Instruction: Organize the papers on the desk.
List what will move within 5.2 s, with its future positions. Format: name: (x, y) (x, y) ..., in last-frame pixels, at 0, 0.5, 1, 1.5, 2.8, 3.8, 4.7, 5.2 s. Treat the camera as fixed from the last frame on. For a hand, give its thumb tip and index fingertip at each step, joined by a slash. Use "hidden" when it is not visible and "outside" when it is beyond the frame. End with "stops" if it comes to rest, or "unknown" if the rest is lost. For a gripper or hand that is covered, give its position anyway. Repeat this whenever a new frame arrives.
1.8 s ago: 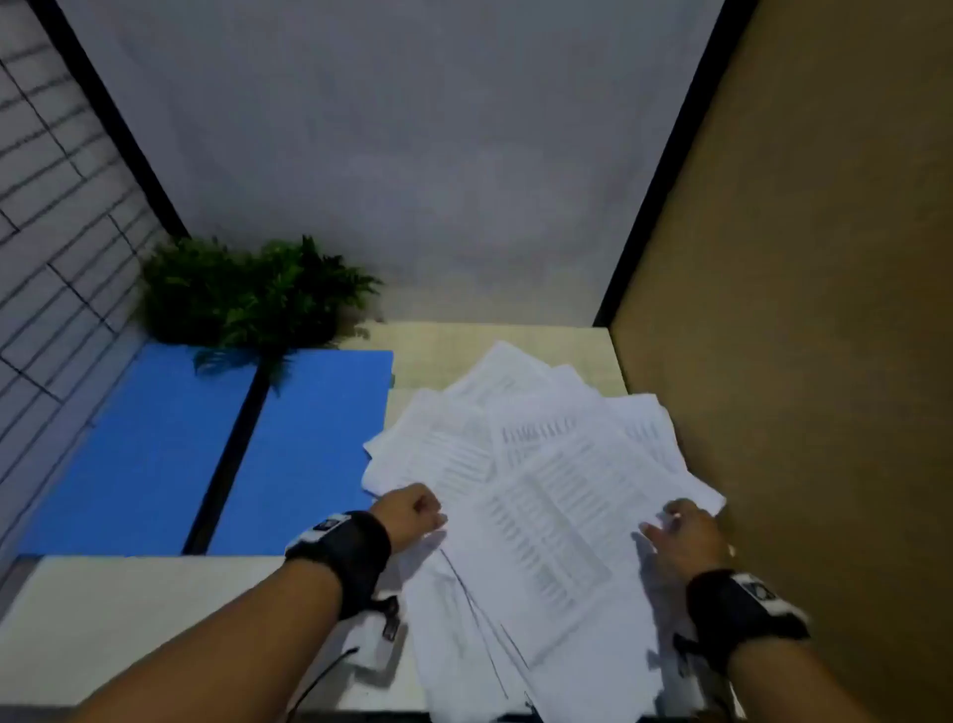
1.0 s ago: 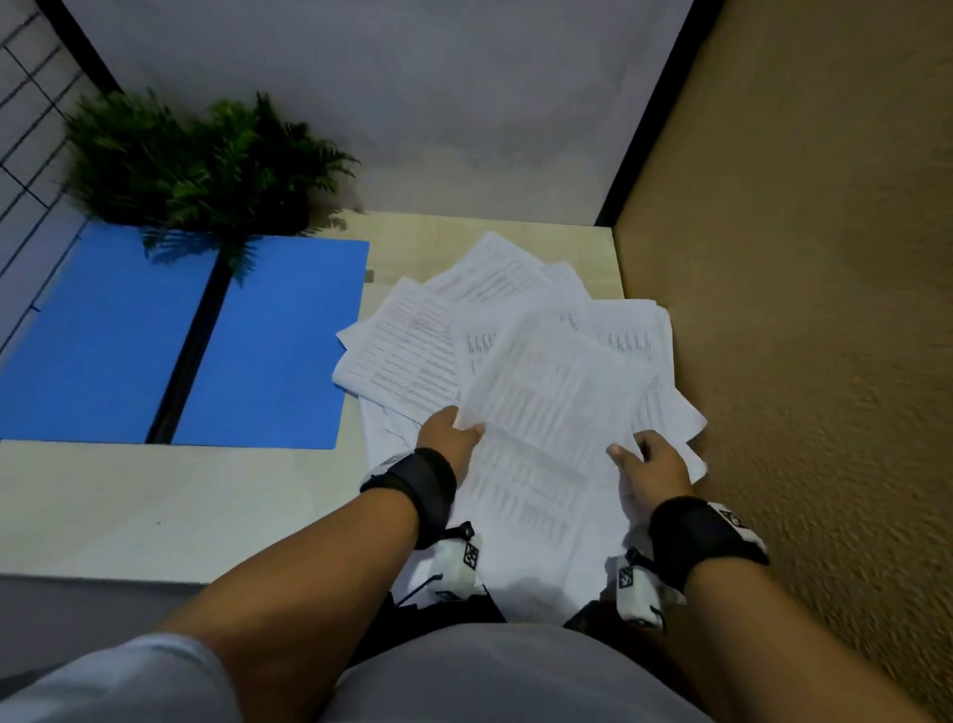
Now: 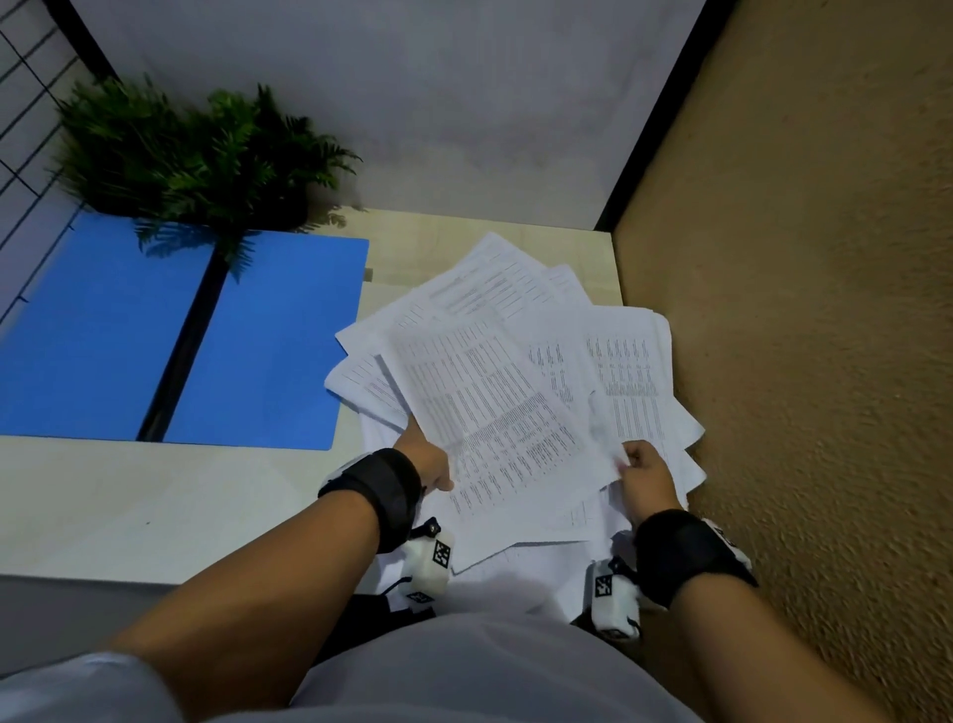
stack of printed white papers: (488, 432) (491, 450) (423, 417) (442, 412) (502, 445) (458, 429) (489, 440) (489, 454)
left hand: (453, 487)/(431, 411) (421, 489)/(425, 476) (373, 468)/(365, 457) (392, 430)/(368, 414) (443, 420)/(446, 423) (422, 425)/(406, 420) (438, 415)/(433, 411) (436, 435)/(427, 433)
right hand: (614, 470)/(609, 460) (594, 406)/(601, 429) (557, 427)/(559, 412) (538, 484)/(553, 464) (558, 449)/(562, 434) (628, 459)/(649, 446) (595, 464)/(583, 456) (598, 449)/(598, 449)

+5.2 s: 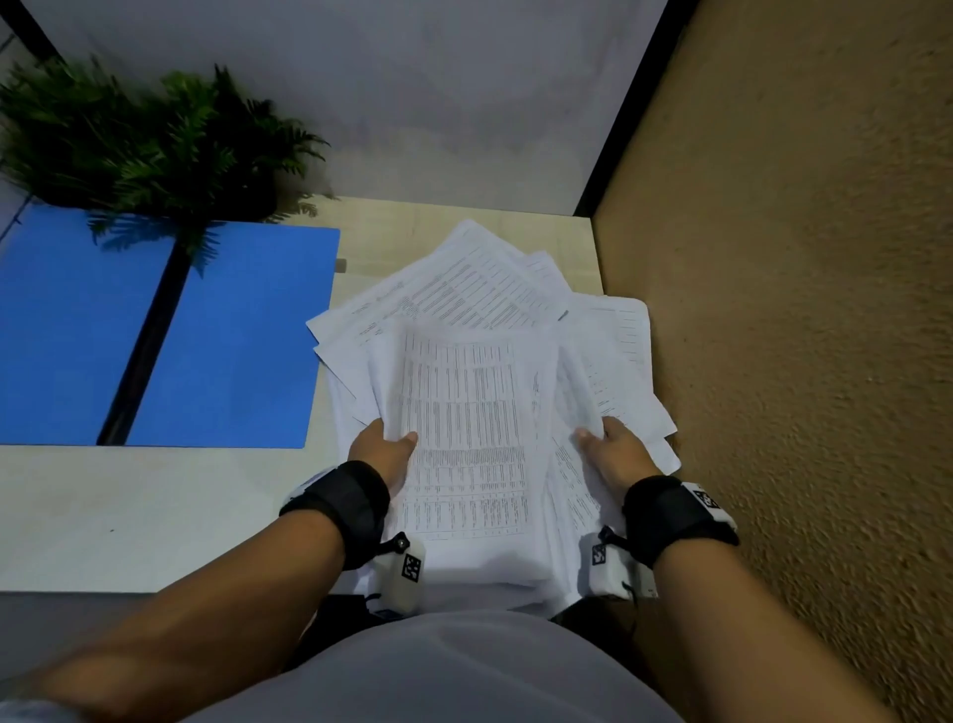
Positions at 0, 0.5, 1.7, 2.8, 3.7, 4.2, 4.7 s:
stack of printed white papers: (468, 447) (495, 459) (518, 363) (435, 435) (409, 431) (414, 436) (425, 458)
few printed white sheets: hidden hidden hidden (588, 395) (555, 397) (637, 244) (429, 420)
left hand: (412, 429)/(404, 428) (436, 402)/(408, 395) (406, 441)/(400, 407) (397, 440)/(365, 426) (360, 429)/(347, 413) (369, 444)/(358, 419) (357, 413)/(351, 424)
right hand: (577, 439)/(578, 438) (545, 482)/(551, 453) (587, 370)/(592, 359) (520, 446)/(509, 453) (569, 448)/(604, 444) (715, 295)/(704, 305) (486, 405)/(505, 384)

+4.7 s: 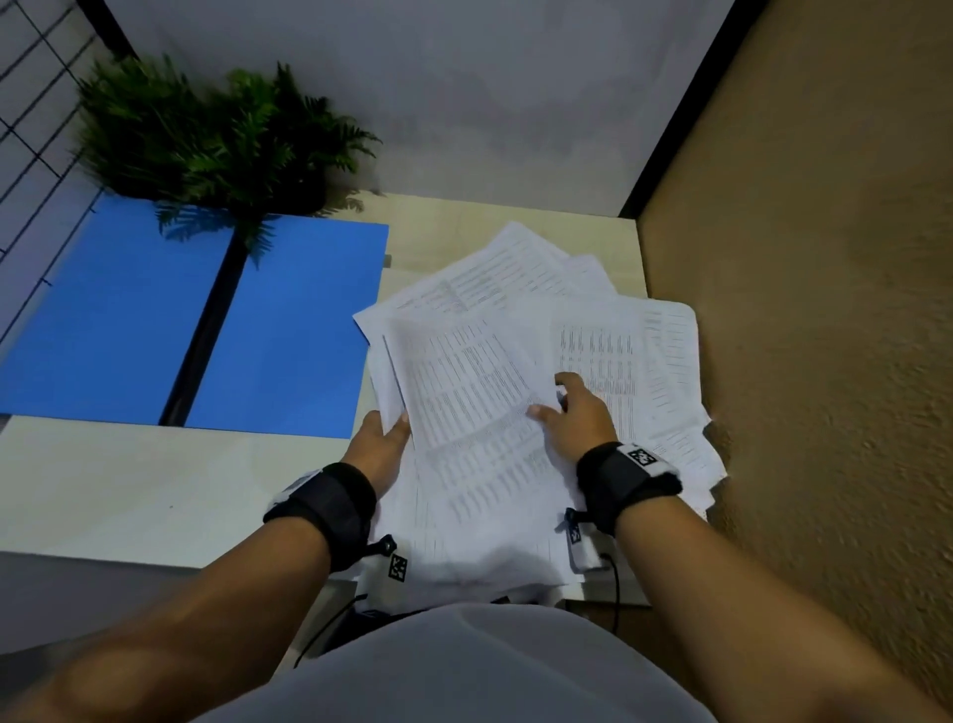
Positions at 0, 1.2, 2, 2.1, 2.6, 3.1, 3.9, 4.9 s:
stack of printed white papers: (469, 455) (455, 429) (459, 436) (459, 439) (456, 479) (467, 440) (480, 422) (481, 444)
few printed white sheets: (610, 373) (615, 390) (760, 181) (738, 178) (467, 367) hidden hidden hidden
left hand: (405, 406)/(397, 418) (396, 460)/(396, 432) (402, 458)/(405, 426) (406, 456)/(407, 424) (422, 419)/(407, 415) (405, 441)/(397, 429) (442, 446)/(421, 427) (417, 456)/(400, 429)
right hand: (532, 405)/(551, 384) (636, 424)/(651, 421) (844, 234)/(876, 193) (845, 226)/(881, 187) (554, 356)/(542, 329) (574, 436)/(566, 432) (627, 466)/(682, 487) (697, 376)/(686, 353)

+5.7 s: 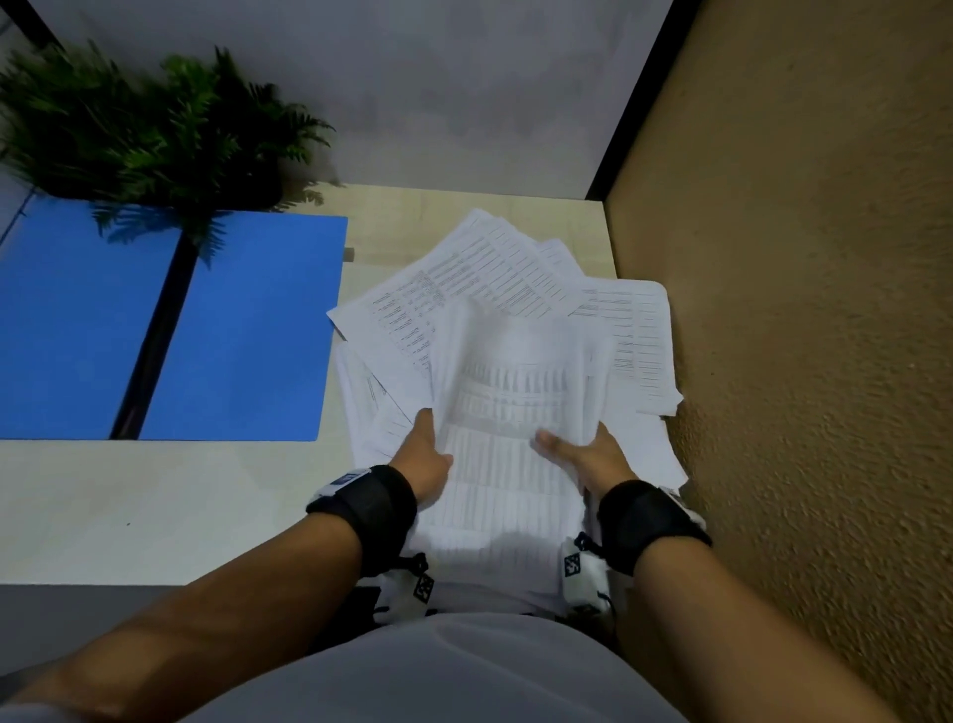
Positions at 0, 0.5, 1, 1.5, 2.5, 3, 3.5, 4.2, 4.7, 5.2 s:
stack of printed white papers: (509, 447) (544, 415) (576, 393) (494, 417) (419, 413) (423, 421) (427, 425) (433, 470) (443, 426) (447, 431)
few printed white sheets: hidden hidden hidden hidden (588, 324) (588, 324) (587, 344) (492, 351) (555, 367) (528, 434)
left hand: (449, 450)/(436, 412) (401, 310)/(361, 277) (406, 356)/(393, 341) (432, 400)/(423, 414) (365, 441)/(357, 418) (369, 443)/(362, 427) (376, 436)/(367, 423) (373, 383)/(415, 400) (376, 429)/(380, 422) (381, 451)/(384, 425)
right hand: (542, 420)/(563, 414) (587, 433)/(600, 419) (614, 420)/(612, 393) (553, 416)/(556, 406) (603, 389)/(631, 376) (598, 398)/(647, 392) (629, 380)/(637, 372) (573, 369)/(608, 360) (611, 410)/(621, 386) (543, 343)/(555, 324)

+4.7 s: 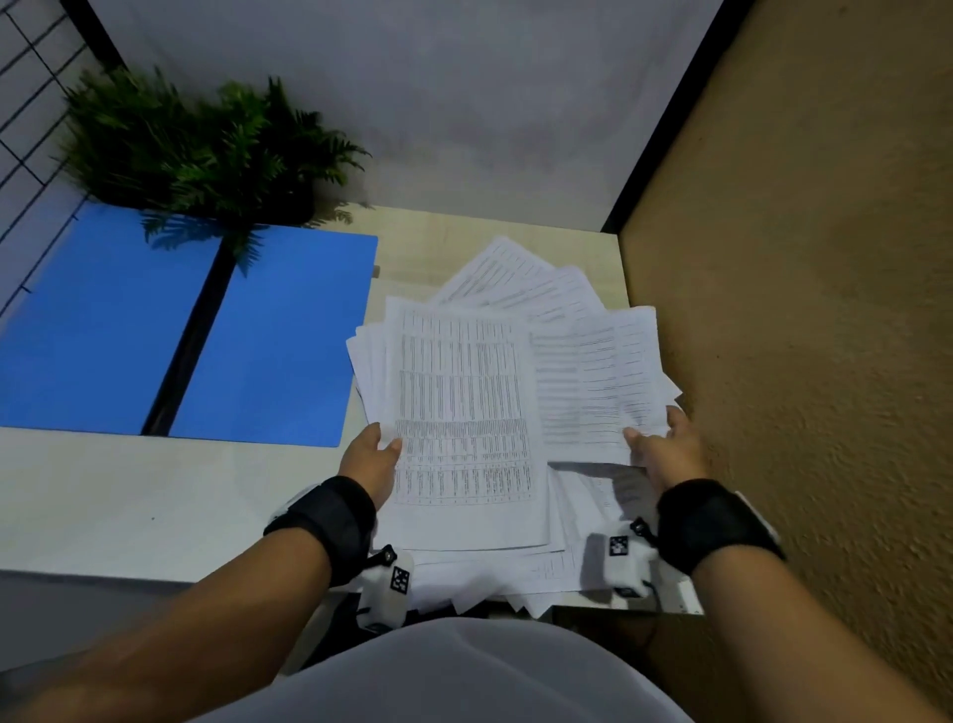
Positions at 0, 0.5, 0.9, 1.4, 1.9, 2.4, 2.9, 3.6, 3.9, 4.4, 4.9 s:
stack of printed white papers: (462, 440) (465, 444) (460, 446) (447, 445) (452, 441) (453, 462) (440, 469) (487, 468) (465, 458) stops
few printed white sheets: (573, 388) (543, 452) hidden hidden hidden hidden hidden hidden hidden hidden hidden
few printed white sheets: hidden hidden hidden (571, 361) (587, 364) (657, 200) (498, 452) (508, 468) hidden hidden hidden
few printed white sheets: hidden hidden hidden hidden hidden hidden hidden hidden (592, 425) (586, 436) (665, 260)
left hand: (398, 438)/(400, 432) (401, 460)/(405, 435) (403, 464)/(382, 399) (391, 467)/(377, 425) (392, 469)/(383, 419) (393, 473)/(373, 383) (390, 398)/(402, 443) (442, 442)/(407, 436) (416, 439)/(405, 438) (413, 462)/(406, 445) (434, 438)/(389, 425)
right hand: (627, 432)/(637, 409) (563, 364)/(575, 346) (539, 410)/(536, 397) (570, 399)/(616, 359) (625, 373)/(629, 356) (767, 224)/(790, 186) (543, 351)/(546, 345) (572, 443)/(569, 439) (568, 416)/(581, 390) (567, 409)/(576, 372) (750, 270)/(751, 267)

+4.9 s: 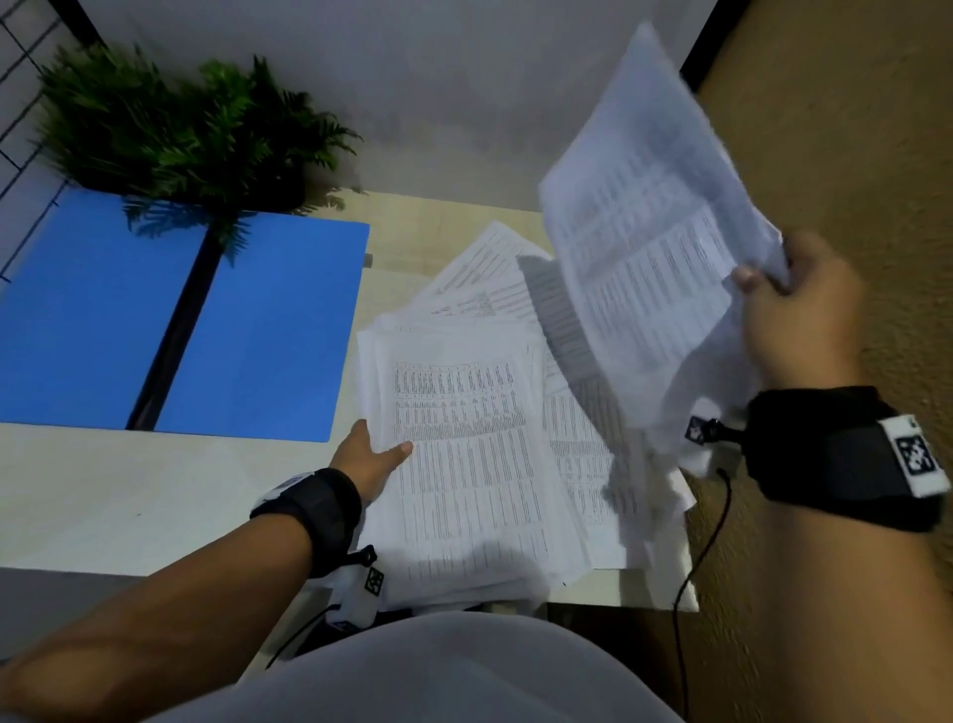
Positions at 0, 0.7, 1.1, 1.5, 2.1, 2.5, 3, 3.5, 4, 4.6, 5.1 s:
stack of printed white papers: (462, 455) (452, 445) (438, 442) (427, 437) (438, 447) (429, 454) (461, 462) (463, 457) (466, 466) (462, 457) (443, 449)
few printed white sheets: hidden (575, 328) (556, 321) (585, 428) (636, 401) (599, 314) (474, 446) hidden hidden hidden hidden
left hand: (424, 434)/(380, 420) (394, 454)/(384, 428) (377, 460)/(373, 418) (366, 470)/(366, 420) (374, 468)/(372, 429) (379, 465)/(381, 432) (380, 415)/(349, 386) (377, 434)/(364, 425) (378, 423)/(358, 420) (387, 429)/(356, 421) (391, 454)/(372, 434)
right hand: (751, 265)/(752, 262) (535, 423)/(542, 421) (545, 365)/(540, 375) (644, 415)/(645, 418) (708, 378)/(708, 374) (685, 307)/(721, 254) (557, 411)/(552, 429) (547, 358)/(550, 372) (561, 361)/(561, 374) (538, 387)/(537, 393) (513, 394)/(536, 388)

